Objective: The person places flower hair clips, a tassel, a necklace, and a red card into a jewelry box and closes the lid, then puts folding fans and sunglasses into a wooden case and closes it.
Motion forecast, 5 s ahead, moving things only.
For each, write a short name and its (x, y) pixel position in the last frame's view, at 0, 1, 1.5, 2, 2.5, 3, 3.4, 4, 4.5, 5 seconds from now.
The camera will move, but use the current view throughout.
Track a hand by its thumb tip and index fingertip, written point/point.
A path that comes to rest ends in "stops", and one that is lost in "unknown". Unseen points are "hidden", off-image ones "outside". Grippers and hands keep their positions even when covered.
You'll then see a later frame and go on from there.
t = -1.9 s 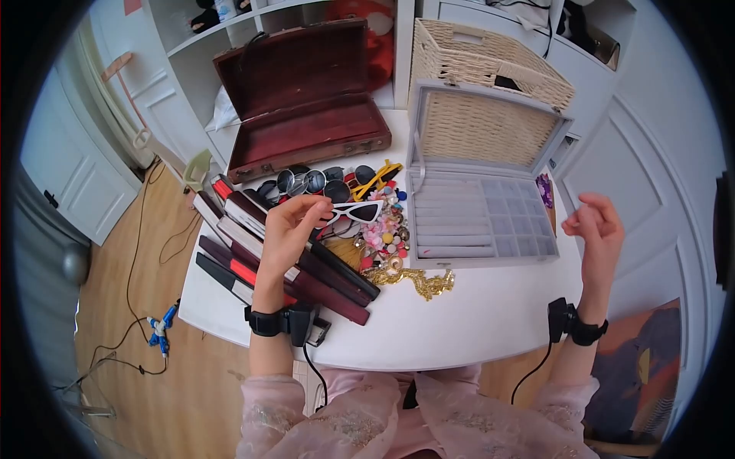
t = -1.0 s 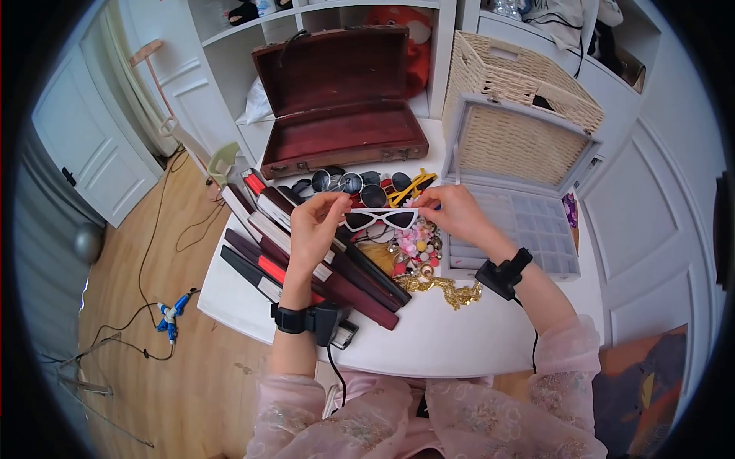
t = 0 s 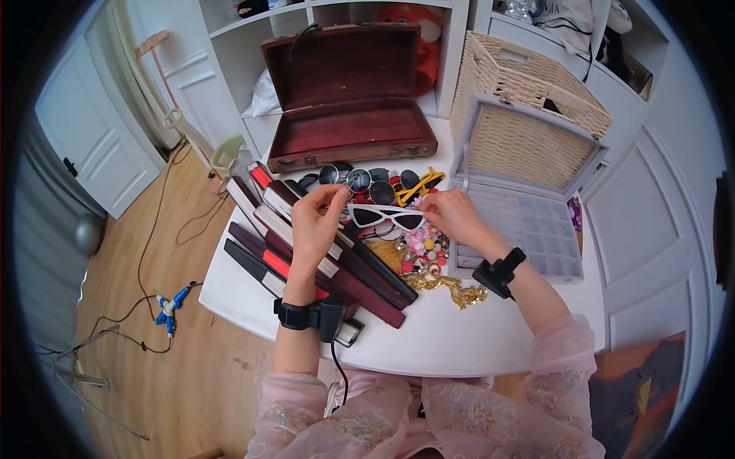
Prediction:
white cat-eye sunglasses: (386, 217) (365, 207) (371, 209) stops
small pink flower hair clip: (427, 234) (427, 234) (427, 234) (444, 217) (415, 234) (399, 235) (476, 196) (470, 192) stops
large pink flower cluster hair clip: (416, 241) (416, 241) (416, 241) (416, 241) (416, 241) (416, 241) (416, 241) (416, 241) (416, 241) (416, 225)
left hand: (343, 191)/(344, 187) (330, 183)/(329, 178) (333, 185)/(333, 178) (335, 185)/(334, 179) (390, 230)/(391, 216) (386, 232)/(387, 230) (380, 220)/(381, 220) stops
right hand: (426, 215)/(426, 210) (411, 202)/(410, 201) (438, 230)/(440, 227) (450, 208)/(452, 207) (416, 222)/(419, 219) (400, 239)/(402, 228) (476, 196)/(479, 190) (469, 193)/(471, 188) (472, 185)/(473, 181) (433, 226)/(437, 225)

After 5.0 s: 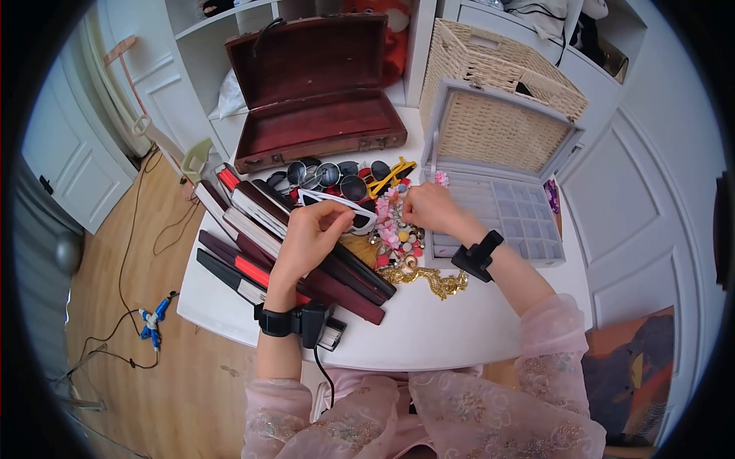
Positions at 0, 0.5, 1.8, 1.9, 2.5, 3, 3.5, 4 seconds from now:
large pink flower cluster hair clip: (387, 218) (390, 190) (462, 153) (464, 156) (464, 156) (468, 160) (462, 170) (465, 169)
right hand: (407, 216)/(411, 216) (412, 197)/(414, 197) (466, 175)/(469, 177) (467, 177)/(471, 179) (465, 179)/(467, 179) (467, 179)/(468, 178) (467, 187)/(472, 184) (468, 185)/(473, 184)

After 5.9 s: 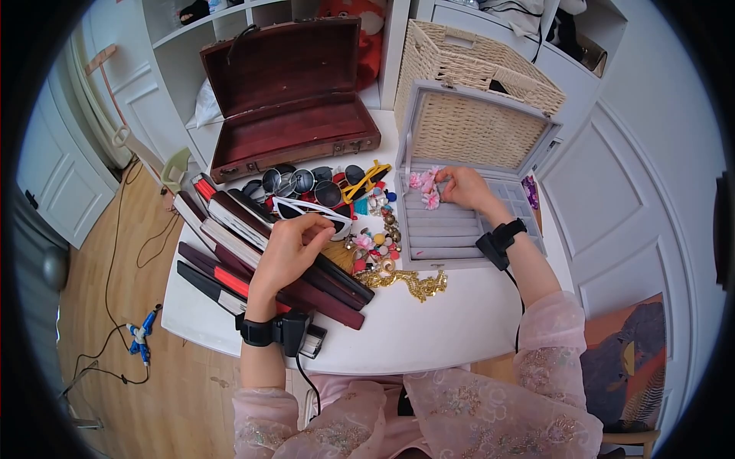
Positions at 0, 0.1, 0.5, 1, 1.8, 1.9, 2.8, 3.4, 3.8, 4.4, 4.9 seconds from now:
yellow sunglasses: (365, 180) (365, 180) (365, 180) (361, 183) (369, 198) (369, 198) (366, 202) (356, 211) (350, 220) (365, 210) (369, 206)
left hand: (330, 231)/(327, 227) (329, 232)/(327, 226) (329, 231)/(327, 225) (328, 231)/(327, 226) (330, 232)/(327, 226) (330, 232)/(327, 226) (330, 233)/(326, 222) (330, 233)/(327, 208) (334, 239)/(334, 219) (332, 236)/(331, 225) unknown
right hand: (446, 196)/(441, 183) (448, 194)/(440, 182) (446, 187)/(443, 180) (386, 191)/(381, 179) (385, 194)/(380, 189) (385, 193)/(381, 190) (384, 194)/(380, 187) (374, 202)/(372, 194) (366, 209)/(362, 200) (382, 213)/(377, 199) (391, 223)/(382, 212)

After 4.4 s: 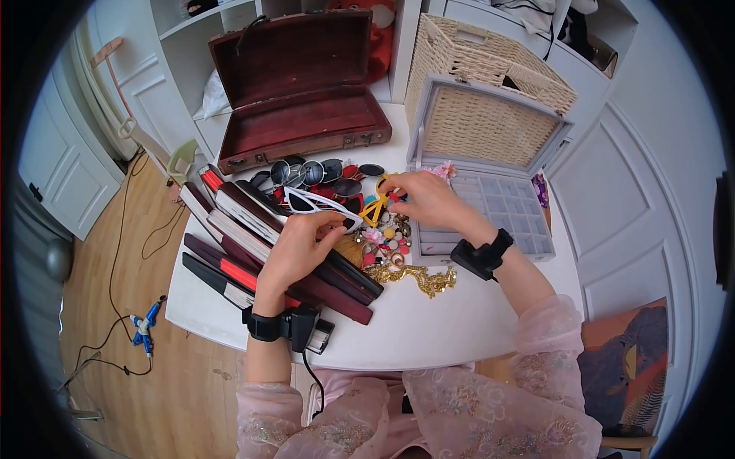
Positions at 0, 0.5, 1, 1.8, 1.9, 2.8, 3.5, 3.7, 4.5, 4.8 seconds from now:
right hand: (393, 207)/(388, 193) (402, 217)/(393, 206) (404, 211)/(403, 209) (399, 220)/(397, 210) (400, 221)/(398, 210) (401, 210)/(403, 201) (401, 218)/(394, 205) (400, 220)/(391, 207) (400, 224)/(396, 211) (398, 216)/(395, 205)

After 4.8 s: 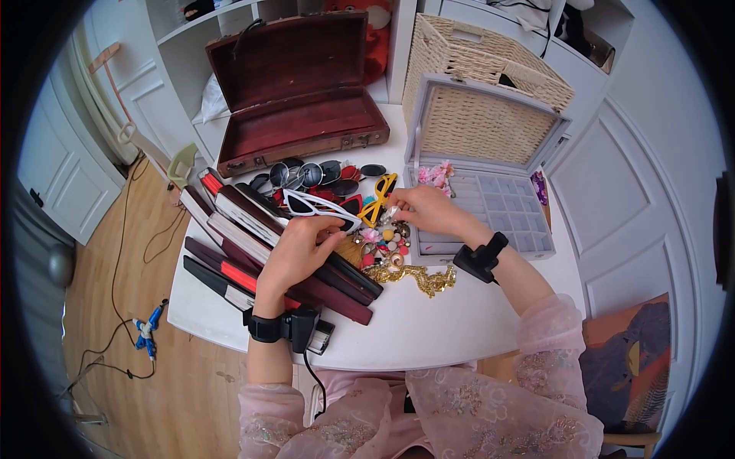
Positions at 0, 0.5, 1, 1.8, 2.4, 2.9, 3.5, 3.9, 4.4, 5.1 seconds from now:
silver-white flower hair clip: (392, 213) (438, 168) (467, 165) (459, 172) (456, 183) stops
right hand: (397, 216)/(394, 205) (443, 177)/(443, 165) (471, 172)/(477, 164) (466, 180)/(469, 170) (463, 191)/(464, 183) stops

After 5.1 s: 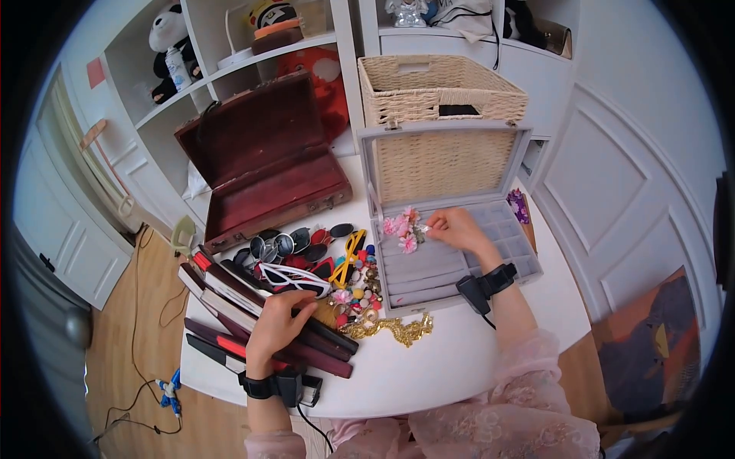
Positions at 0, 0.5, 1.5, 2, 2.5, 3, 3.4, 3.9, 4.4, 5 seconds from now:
small pink flower hair clip: (342, 296) (342, 296) (342, 296) (343, 296) (370, 236) (401, 207) (409, 206) (431, 211) (435, 230) (438, 225)
left hand: (314, 306)/(313, 295) (314, 305)/(313, 294) (314, 301)/(312, 289) (332, 298)/(336, 291) (364, 247)/(360, 248) (395, 219)/(389, 218) (406, 220)/(399, 218) (376, 213)/(368, 208) (341, 230)/(332, 218) (338, 225)/(329, 214)
right hand: (430, 234)/(432, 225) (431, 234)/(432, 226) (432, 234)/(434, 223) (431, 235)/(433, 225) (432, 235)/(433, 224) (428, 205)/(428, 205) (416, 211)/(416, 210) (441, 210)/(442, 209) (443, 225)/(445, 226) (443, 221)/(447, 216)

